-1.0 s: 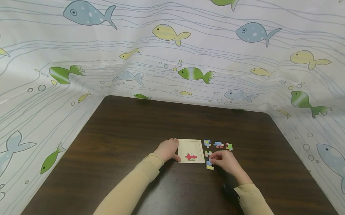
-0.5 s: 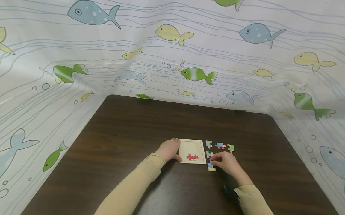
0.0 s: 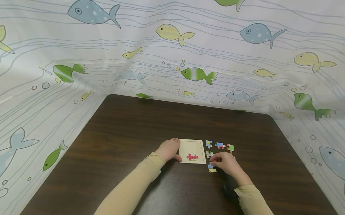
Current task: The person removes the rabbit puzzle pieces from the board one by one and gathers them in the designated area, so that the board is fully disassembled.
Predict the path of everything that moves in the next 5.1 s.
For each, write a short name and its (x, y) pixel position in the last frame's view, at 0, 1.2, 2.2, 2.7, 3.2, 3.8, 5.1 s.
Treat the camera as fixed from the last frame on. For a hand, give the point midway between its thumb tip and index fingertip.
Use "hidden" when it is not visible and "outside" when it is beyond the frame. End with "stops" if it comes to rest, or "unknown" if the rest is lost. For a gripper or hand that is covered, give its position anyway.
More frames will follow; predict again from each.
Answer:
red jigsaw puzzle piece: (192, 158) (192, 158) (192, 157) (191, 157) (192, 157) (199, 156) (218, 163)
right hand: (209, 165) (192, 155) (189, 158) (190, 160) (190, 157) (197, 155) (216, 162)

